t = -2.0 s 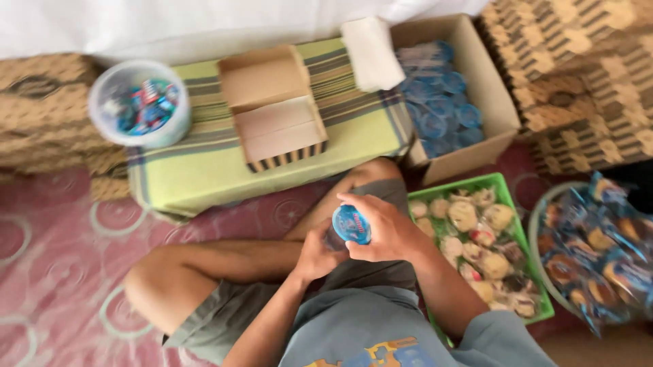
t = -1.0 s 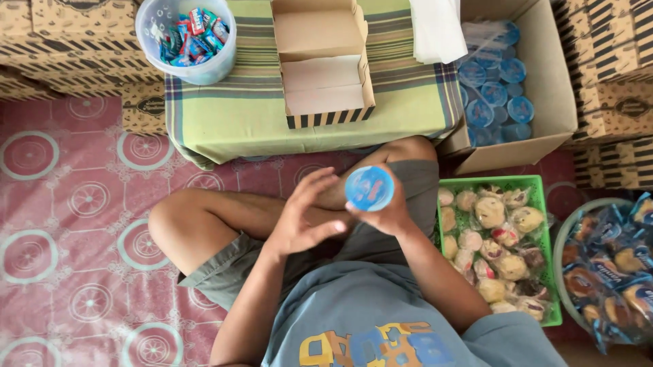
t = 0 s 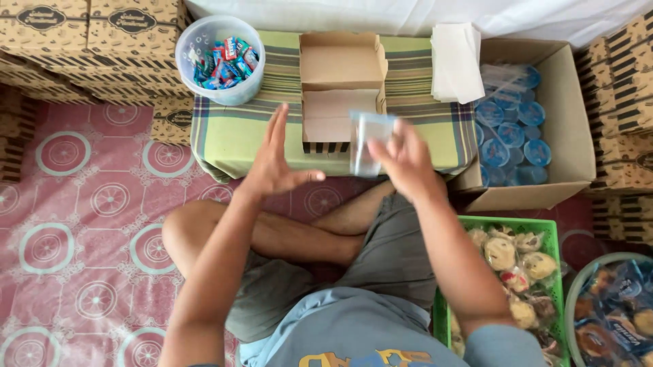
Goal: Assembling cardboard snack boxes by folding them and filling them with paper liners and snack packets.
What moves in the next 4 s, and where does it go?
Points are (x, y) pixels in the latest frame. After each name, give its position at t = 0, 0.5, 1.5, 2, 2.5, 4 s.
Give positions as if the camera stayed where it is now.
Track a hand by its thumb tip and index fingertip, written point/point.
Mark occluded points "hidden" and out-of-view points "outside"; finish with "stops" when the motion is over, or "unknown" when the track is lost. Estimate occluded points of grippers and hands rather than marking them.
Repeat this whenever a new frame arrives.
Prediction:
clear water cup with blue lid: (371, 144) (328, 111) (320, 120) (330, 106) stops
left hand: (325, 178)/(287, 104) (331, 159)/(297, 92) (329, 158)/(299, 100) (330, 161)/(304, 89) (331, 160)/(301, 88) (328, 158)/(301, 97)
right hand: (359, 144)/(379, 131) (323, 109)/(342, 83) (330, 122)/(322, 95) (376, 103)/(372, 78) (511, 131)/(513, 125) (349, 100)/(350, 104)

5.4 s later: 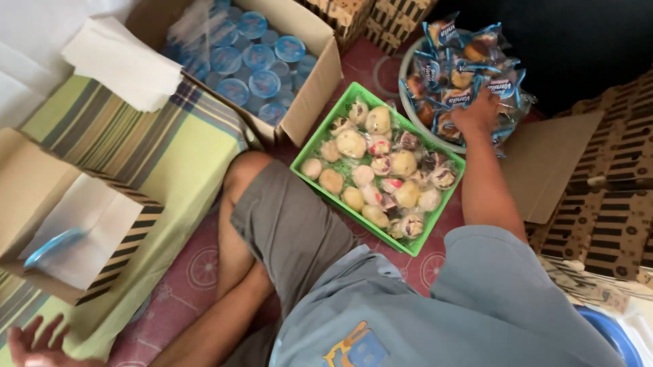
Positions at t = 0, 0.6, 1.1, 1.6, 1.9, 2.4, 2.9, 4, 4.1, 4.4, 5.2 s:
blue Susu Vanila bun packet: (455, 102) (455, 102) (463, 109) (331, 180) (233, 279) (225, 284) (227, 284) (200, 274) (198, 276) (199, 275) (209, 283)
right hand: (454, 105)/(476, 91) (457, 125)/(458, 116) (467, 120)/(467, 105) (354, 186)/(334, 167) (241, 238)/(232, 251) (229, 257)/(235, 259) (227, 253)/(229, 256) (229, 254)/(226, 252) (229, 257)/(226, 253) (229, 256)/(227, 252) (236, 250)/(234, 247)

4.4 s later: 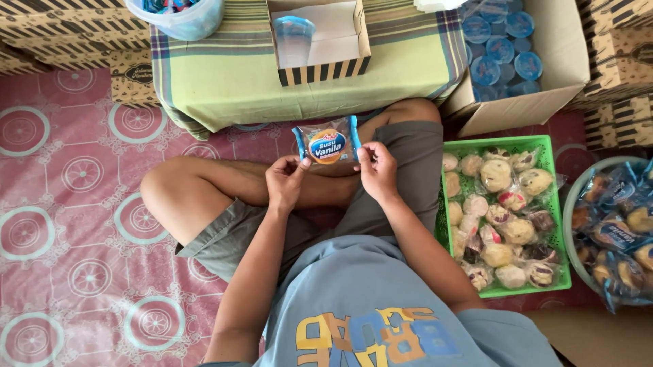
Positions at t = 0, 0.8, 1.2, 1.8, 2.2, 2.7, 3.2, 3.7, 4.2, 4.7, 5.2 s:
blue Susu Vanila bun packet: (326, 144) (326, 156) (330, 170) (331, 173) (335, 170) (323, 151) (324, 149) (331, 158) (327, 169) (338, 161) (337, 160)
right hand: (361, 150)/(360, 148) (363, 154)/(361, 151) (359, 152)/(361, 147) (362, 149)/(357, 151) (367, 146)/(363, 147) (347, 168)/(350, 140) (355, 160)/(357, 140) (357, 155)/(359, 168) (352, 156)/(352, 165) (365, 145)/(360, 156) (361, 149)/(360, 154)

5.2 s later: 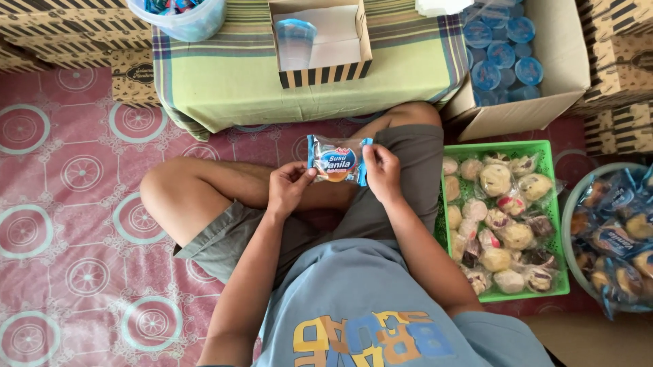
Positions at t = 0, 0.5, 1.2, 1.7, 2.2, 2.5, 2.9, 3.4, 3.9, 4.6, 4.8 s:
blue Susu Vanila bun packet: (338, 161) (352, 98) (345, 8) (331, 29) (331, 25) (339, 21) (331, 37) (329, 44) (334, 42) (331, 50) (331, 52)
left hand: (316, 172)/(312, 167) (321, 118)/(314, 104) (307, 44)/(302, 16) (302, 38)/(293, 15) (303, 42)/(303, 1) (314, 4)/outside (306, 23)/(298, 9) (306, 20)/(301, 21) (311, 39)/(305, 28) (305, 50)/(303, 38) (305, 50)/(302, 37)
right hand: (363, 151)/(361, 156) (381, 90)/(386, 92) outside (354, 7)/(355, 9) (353, 11)/(356, 8) (370, 1)/(362, 2) (354, 21)/(360, 15) (354, 28)/(362, 26) (331, 55)/(331, 30) (339, 60)/(328, 35) (341, 61)/(323, 35)

